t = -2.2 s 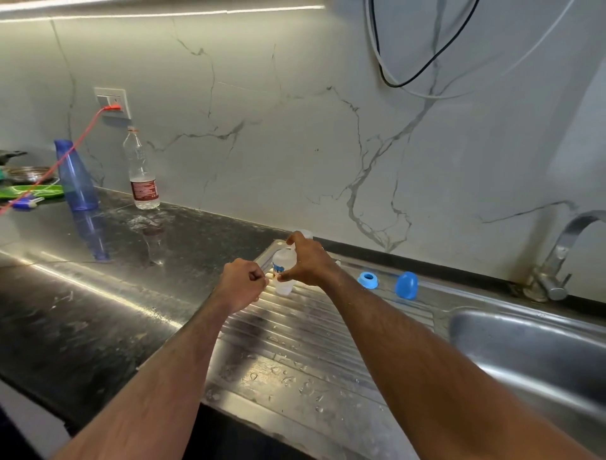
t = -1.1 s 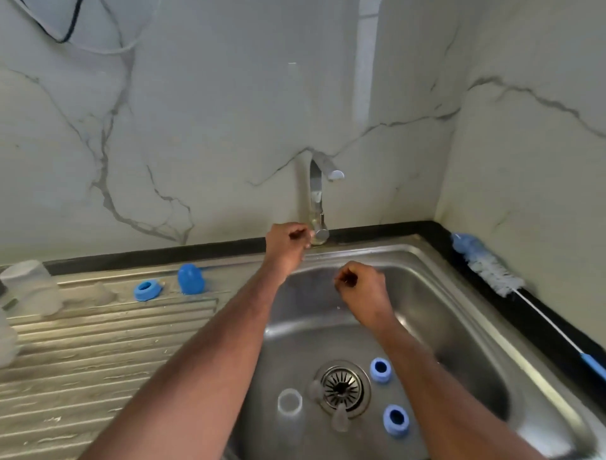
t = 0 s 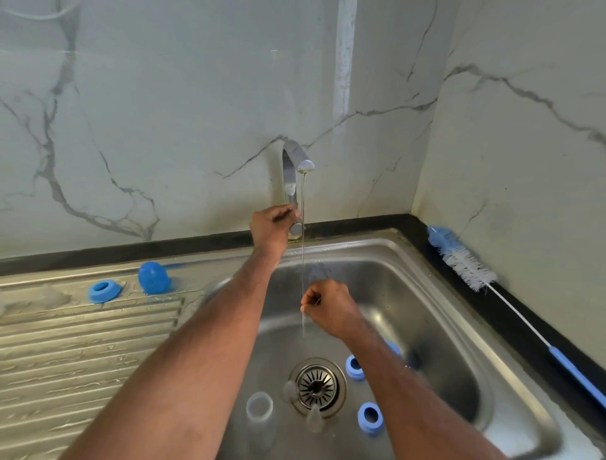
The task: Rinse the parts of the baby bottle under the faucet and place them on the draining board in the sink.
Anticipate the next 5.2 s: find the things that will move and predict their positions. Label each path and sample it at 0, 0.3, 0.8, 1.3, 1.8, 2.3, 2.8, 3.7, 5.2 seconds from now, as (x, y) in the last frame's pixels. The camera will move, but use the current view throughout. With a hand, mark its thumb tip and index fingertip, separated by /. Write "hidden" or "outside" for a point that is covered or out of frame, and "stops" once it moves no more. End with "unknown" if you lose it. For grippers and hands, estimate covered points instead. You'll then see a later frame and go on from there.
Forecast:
clear bottle nipple: (290, 391) (290, 391) (290, 391) (295, 298) (290, 292) (300, 305) (300, 303) (291, 292) (302, 282)
left hand: (297, 215)/(292, 209) (285, 227)/(286, 229) (282, 292)/(283, 301) (292, 298)/(295, 287) (292, 285)/(292, 291) (284, 299)/(294, 305) (286, 315)/(294, 310) (291, 295)/(301, 299) (292, 298)/(295, 286)
right hand: (306, 307)/(302, 307) (302, 334)/(295, 331) (272, 381)/(273, 377) (297, 301)/(298, 291) (288, 286)/(281, 278) (293, 316)/(295, 305) (295, 310)/(296, 295) (296, 280)/(290, 295) (296, 288)/(301, 272)

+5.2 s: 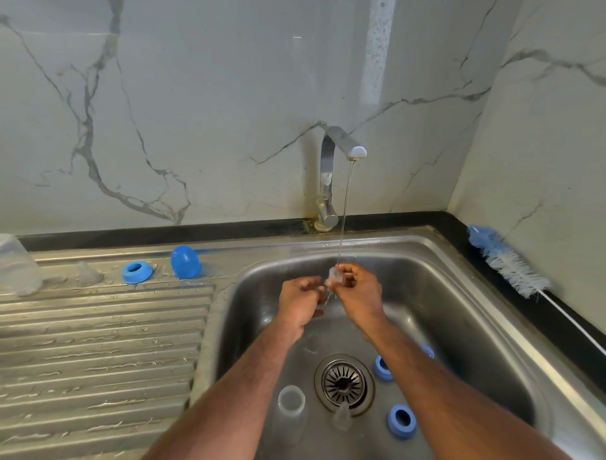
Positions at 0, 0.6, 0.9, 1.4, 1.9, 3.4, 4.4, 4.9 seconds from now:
clear bottle nipple: (335, 276) (333, 302) (330, 289) (332, 304) (300, 304) (51, 323) stops
periwinkle blue screw ring: (383, 368) (383, 368) (383, 368) (383, 368) (383, 368) hidden (355, 343) (325, 293)
left hand: (323, 292)/(326, 280) (336, 299)/(331, 296) (321, 290)/(332, 301) (315, 306)/(321, 304) (172, 301)/(179, 309) (192, 287)/(195, 300) (311, 302)/(318, 298) (335, 301)/(330, 285)
right hand: (328, 282)/(333, 266) (322, 311)/(332, 291) (325, 288)/(334, 282) (332, 308)/(333, 295) (292, 308)/(286, 303) (246, 301)/(240, 297) (357, 346)/(355, 331) (336, 293)/(326, 302)

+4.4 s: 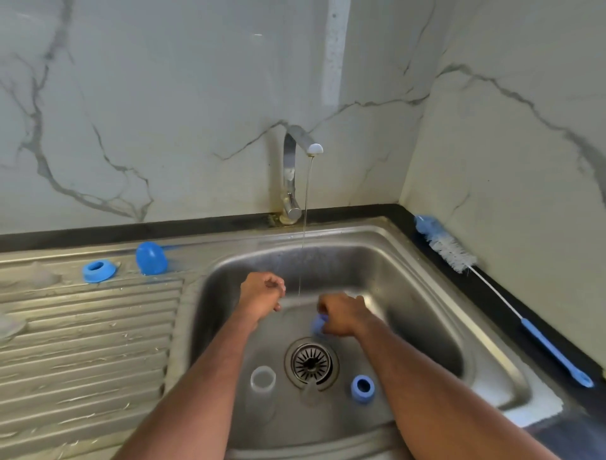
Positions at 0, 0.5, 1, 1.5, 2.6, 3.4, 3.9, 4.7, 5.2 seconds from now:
periwinkle blue screw ring: (320, 324) (292, 281) (294, 277) (291, 272) (291, 273) (298, 270) (298, 269) (292, 263) (295, 268)
left hand: (279, 289)/(285, 285) (301, 287)/(296, 273) (293, 273)/(297, 273) (291, 269)/(301, 266) (279, 264)/(303, 274) (301, 273)/(301, 264) (299, 276)/(299, 267) (284, 257)/(292, 261) (287, 266)/(293, 264)
right hand: (322, 327)/(320, 314) (302, 280)/(293, 289) (301, 267)/(291, 280) (296, 256)/(294, 262) (295, 268)/(283, 272) (301, 263)/(293, 259) (299, 263)/(292, 260) (302, 268)/(288, 255) (296, 273)/(292, 262)

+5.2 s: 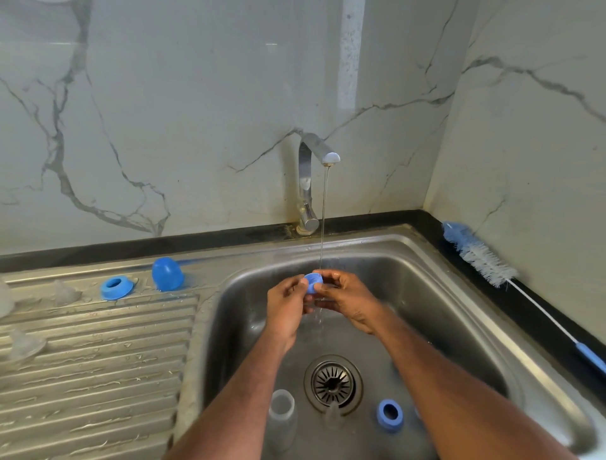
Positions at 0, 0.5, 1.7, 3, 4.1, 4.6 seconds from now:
periwinkle blue screw ring: (313, 283) (317, 289) (320, 291) (317, 297) (252, 304) (111, 321)
left hand: (305, 280)/(311, 278) (311, 289)/(316, 284) (314, 297)/(332, 294) (311, 296)/(323, 304) (157, 342)/(148, 354) (27, 368)/(5, 397)
right hand: (314, 288)/(310, 276) (318, 299)/(323, 289) (314, 301)/(311, 285) (320, 292)/(308, 295) (243, 322)/(242, 306) (84, 341)/(89, 301)

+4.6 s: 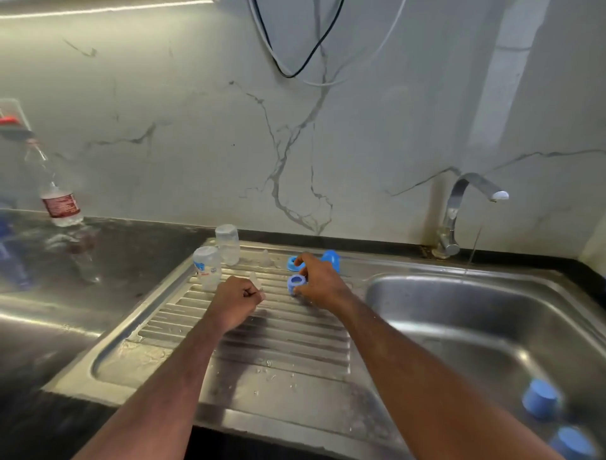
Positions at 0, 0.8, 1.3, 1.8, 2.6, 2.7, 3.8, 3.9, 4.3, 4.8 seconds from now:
periwinkle blue screw ring: (296, 284) (283, 288) stops
periwinkle blue bottle cap: (540, 398) (540, 398) (540, 398) (450, 318) (454, 296) (446, 293) (459, 300) (452, 299) (449, 290) (455, 299)
left hand: (263, 295)/(255, 307) (397, 286)/(396, 297) (467, 327)/(464, 334) (440, 328)/(434, 300) (438, 290)/(452, 296) (427, 286)/(450, 297) (453, 299)/(446, 290) (454, 307)/(447, 285) (449, 298)/(449, 288) (457, 316)/(453, 304)
right hand: (293, 289)/(295, 265) (417, 304)/(411, 299) (523, 391)/(516, 372) (453, 312)/(448, 316) (460, 283)/(440, 283) (457, 285)/(435, 281) (462, 284)/(447, 290) (456, 289)/(441, 290) (453, 295)/(437, 295) (456, 284)/(448, 286)

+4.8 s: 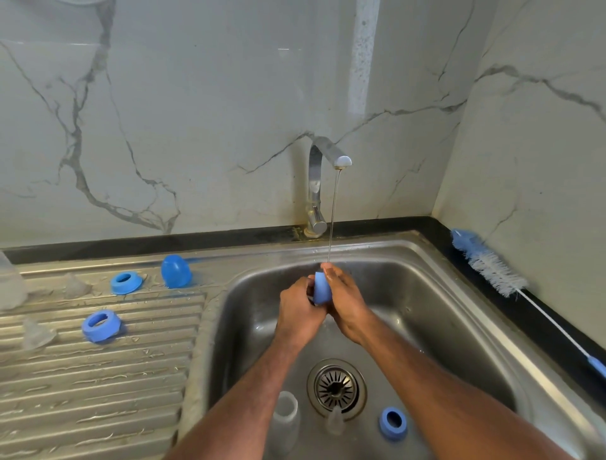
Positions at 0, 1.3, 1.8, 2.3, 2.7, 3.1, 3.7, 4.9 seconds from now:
periwinkle blue bottle cap: (322, 288) (325, 306) (328, 309) (320, 299) (313, 286) (315, 295) (317, 294) (321, 305)
left hand: (330, 304)/(324, 291) (301, 309)/(306, 301) (299, 312)/(308, 304) (321, 313)/(310, 306) (305, 280)/(317, 281) (302, 286)/(319, 293) (303, 287)/(315, 291) (304, 302)/(309, 304)
right hand: (325, 268)/(318, 271) (317, 315)/(321, 301) (323, 326)/(323, 301) (315, 309)/(318, 287) (323, 269)/(313, 279) (330, 263)/(318, 278) (308, 300)/(307, 298) (317, 285)/(321, 288)

